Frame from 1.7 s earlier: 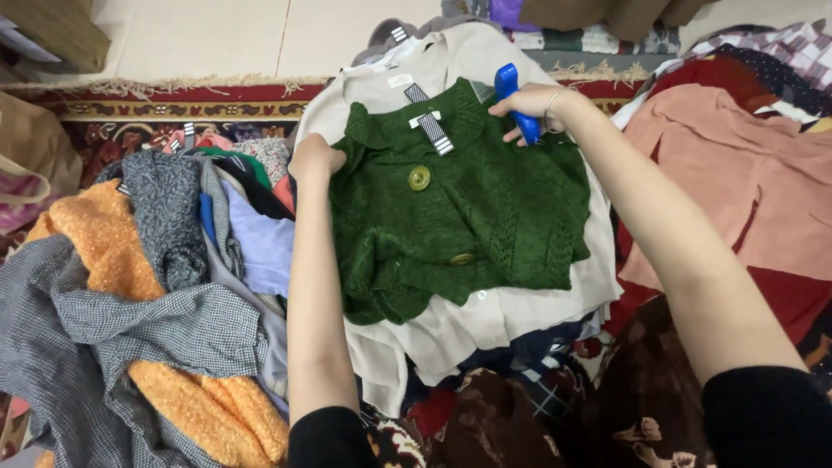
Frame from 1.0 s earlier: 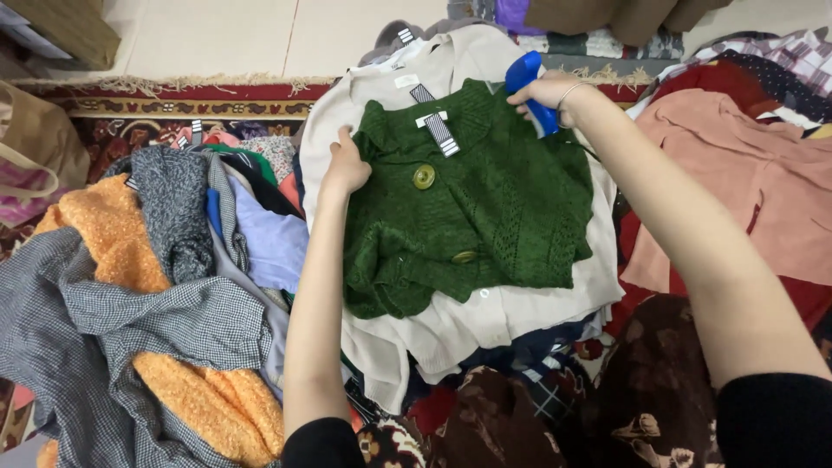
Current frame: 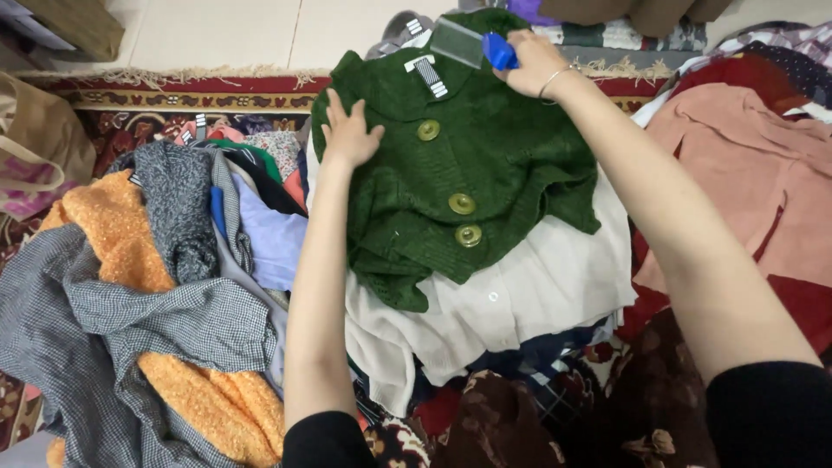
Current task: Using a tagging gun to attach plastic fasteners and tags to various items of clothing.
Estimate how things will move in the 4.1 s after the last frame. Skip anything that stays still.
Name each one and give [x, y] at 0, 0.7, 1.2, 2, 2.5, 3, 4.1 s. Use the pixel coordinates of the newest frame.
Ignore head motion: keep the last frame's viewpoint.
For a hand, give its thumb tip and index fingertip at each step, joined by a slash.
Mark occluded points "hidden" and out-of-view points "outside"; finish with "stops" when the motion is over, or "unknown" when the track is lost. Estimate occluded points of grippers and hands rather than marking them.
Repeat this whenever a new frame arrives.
green knitted cardigan: [449, 162] [421, 147] [428, 154] [409, 204] [413, 205] [417, 205] [423, 199]
blue tagging gun: [499, 52] [536, 158] [547, 156] [582, 228] [590, 271] [590, 280] [583, 268]
left hand: [379, 130]/[358, 100] [385, 240]/[365, 200] [363, 262]/[363, 222] [336, 347]/[333, 328] [372, 364]/[365, 326] [375, 363]/[384, 348] [378, 308]/[352, 299]
right hand: [502, 70]/[508, 65] [537, 178]/[535, 146] [554, 175]/[551, 146] [582, 227]/[584, 211] [584, 286]/[583, 269] [579, 290]/[579, 273] [565, 289]/[572, 275]

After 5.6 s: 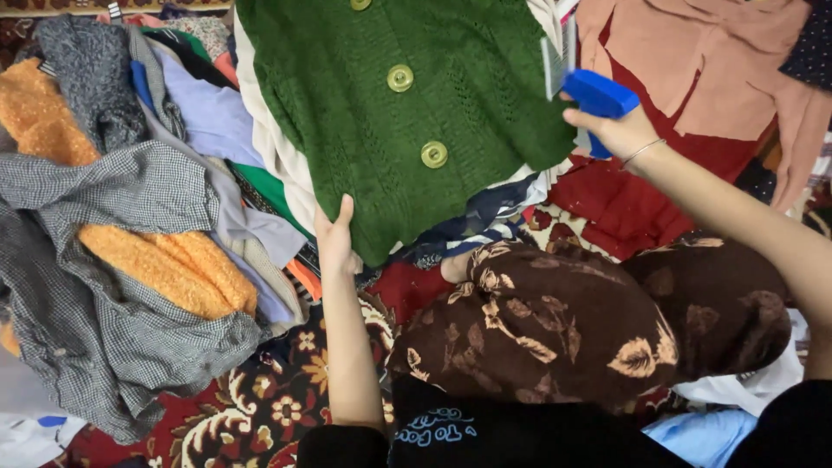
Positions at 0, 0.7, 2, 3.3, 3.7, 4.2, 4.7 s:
green knitted cardigan: [400, 75] [397, 80] [398, 93] stops
blue tagging gun: [599, 97] [599, 99] [592, 122] [647, 139] [691, 184] [707, 204] [705, 210]
left hand: [346, 200]/[336, 185] [350, 205]/[309, 190] [454, 193]/[434, 163] [593, 170]/[602, 132] [637, 187]/[661, 167] [652, 196]/[690, 179] [668, 196]/[695, 165]
right hand: [568, 117]/[570, 83] [570, 113]/[571, 97] [558, 137]/[557, 131] [609, 148]/[608, 132] [662, 170]/[670, 173] [683, 185]/[688, 182] [688, 191]/[691, 191]

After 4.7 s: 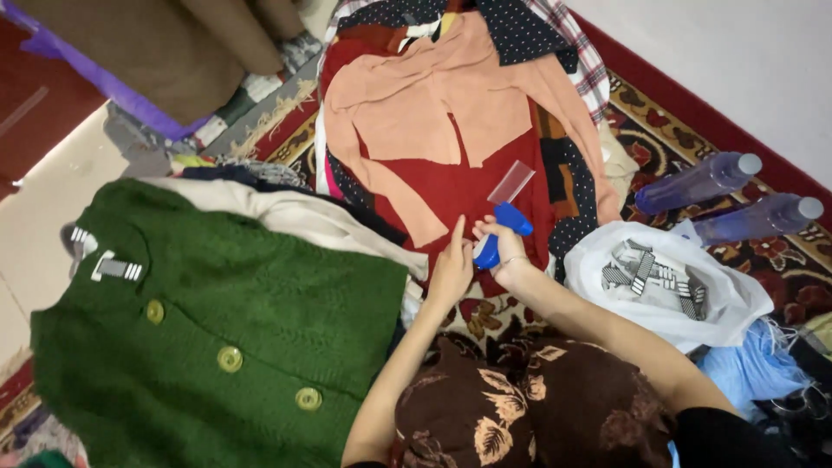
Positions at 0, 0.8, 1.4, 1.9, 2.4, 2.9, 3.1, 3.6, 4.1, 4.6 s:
blue tagging gun: [507, 225] [530, 171] [518, 147] [507, 131] [501, 110] [498, 104] [494, 110] [503, 119] [522, 197] [540, 242]
peach cropped cardigan: [445, 104] [445, 104] [445, 121] [445, 111] [437, 110] [439, 103] [437, 110] [440, 102] [457, 151] [468, 190]
left hand: [469, 251]/[463, 217] [404, 185]/[414, 178] [393, 151]/[398, 162] [401, 135]/[404, 136] [405, 123]/[406, 126] [409, 106]/[408, 113] [405, 114]/[395, 139] [397, 129]/[387, 135] [423, 211]/[412, 208] [424, 261]/[413, 255]
right hand: [482, 227]/[488, 217] [515, 163]/[515, 155] [508, 136]/[503, 136] [495, 128]/[493, 121] [491, 105]/[488, 98] [482, 96]/[476, 98] [482, 104]/[477, 106] [485, 112]/[482, 112] [501, 192]/[509, 187] [519, 245]/[528, 236]

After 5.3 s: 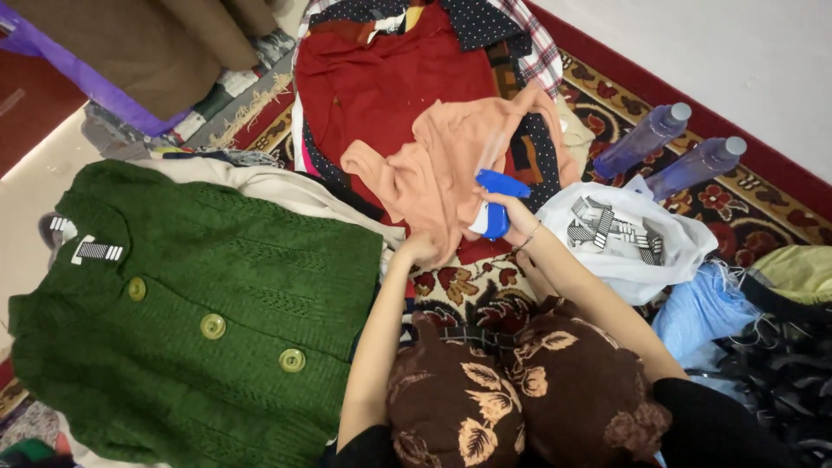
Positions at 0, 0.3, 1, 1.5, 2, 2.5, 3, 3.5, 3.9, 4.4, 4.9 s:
blue tagging gun: [499, 190] [502, 197] [489, 112] [456, 123] [528, 112] [474, 125] [485, 138] [503, 133] [576, 150] [659, 216] [645, 259]
peach cropped cardigan: [446, 169] [450, 176] [452, 184] [446, 184] [443, 191] [444, 187] [443, 189] [444, 188] [443, 196] stops
left hand: [439, 249]/[432, 247] [428, 225]/[415, 224] [417, 168]/[398, 147] [396, 177]/[385, 172] [367, 165]/[361, 157] [406, 162]/[401, 149] [416, 181]/[394, 166] [417, 188]/[394, 168] [451, 172]/[428, 144] [542, 208]/[546, 167] [585, 229]/[594, 221]
right hand: [482, 189]/[476, 183] [483, 206]/[493, 203] [473, 131]/[480, 109] [449, 140]/[460, 122] [505, 133]/[515, 116] [451, 143]/[459, 138] [464, 148]/[469, 149] [482, 129]/[480, 139] [585, 137]/[555, 141] [669, 212]/[638, 220] [620, 247]/[624, 251]

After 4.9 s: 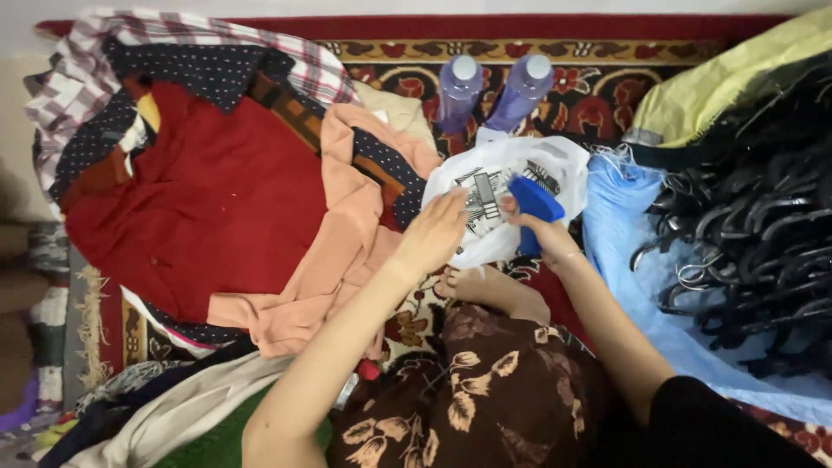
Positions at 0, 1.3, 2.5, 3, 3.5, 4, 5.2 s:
blue tagging gun: [533, 203] [555, 206] [499, 209] [403, 223] [345, 238] [312, 250] [323, 242]
black-and-white striped tag: hidden [479, 219] [443, 210] [353, 230] [310, 254] [308, 274] [311, 265]
left hand: [464, 221]/[467, 208] [482, 235]/[487, 208] [451, 208]/[455, 202] [353, 230]/[354, 217] [318, 252]/[324, 244] [299, 272]/[297, 257] [291, 272]/[285, 264]
right hand: [506, 210]/[513, 204] [529, 209]/[533, 200] [451, 203]/[466, 196] [366, 236]/[382, 229] [302, 264]/[337, 244] [291, 270]/[310, 263] [306, 250]/[316, 261]

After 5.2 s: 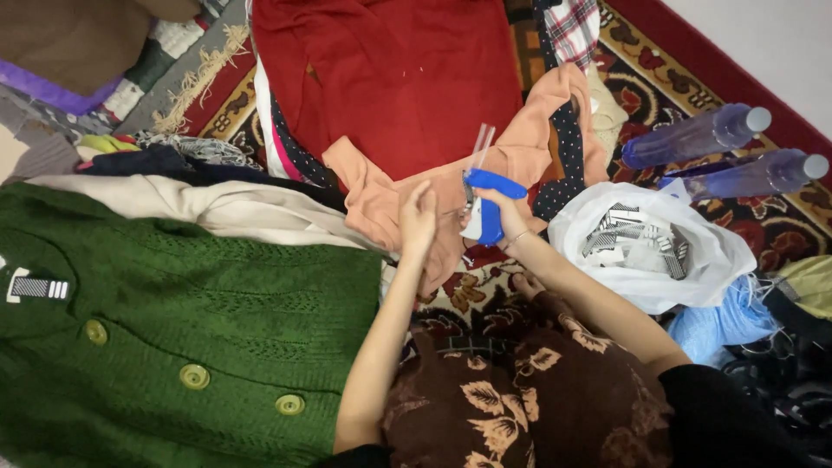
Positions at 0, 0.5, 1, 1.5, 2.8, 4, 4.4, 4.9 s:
peach cropped cardigan: [442, 204] [445, 201] [443, 205] [442, 212] [442, 215] [440, 222] stops
black-and-white striped tag: [467, 202] [465, 197] [467, 201] [474, 217] [472, 219] [471, 223] [468, 220] [462, 217]
left hand: [433, 192]/[429, 181] [439, 179]/[434, 161] [445, 193]/[445, 185] [435, 192]/[439, 187] [442, 193]/[446, 187] [442, 200]/[446, 202] [443, 197]/[447, 194] [441, 180]/[442, 190]
right hand: [477, 187]/[471, 201] [478, 180]/[474, 195] [479, 186]/[471, 193] [487, 196]/[462, 198] [485, 197]/[463, 200] [487, 206]/[461, 211] [486, 201]/[460, 207] [462, 197]/[459, 188]

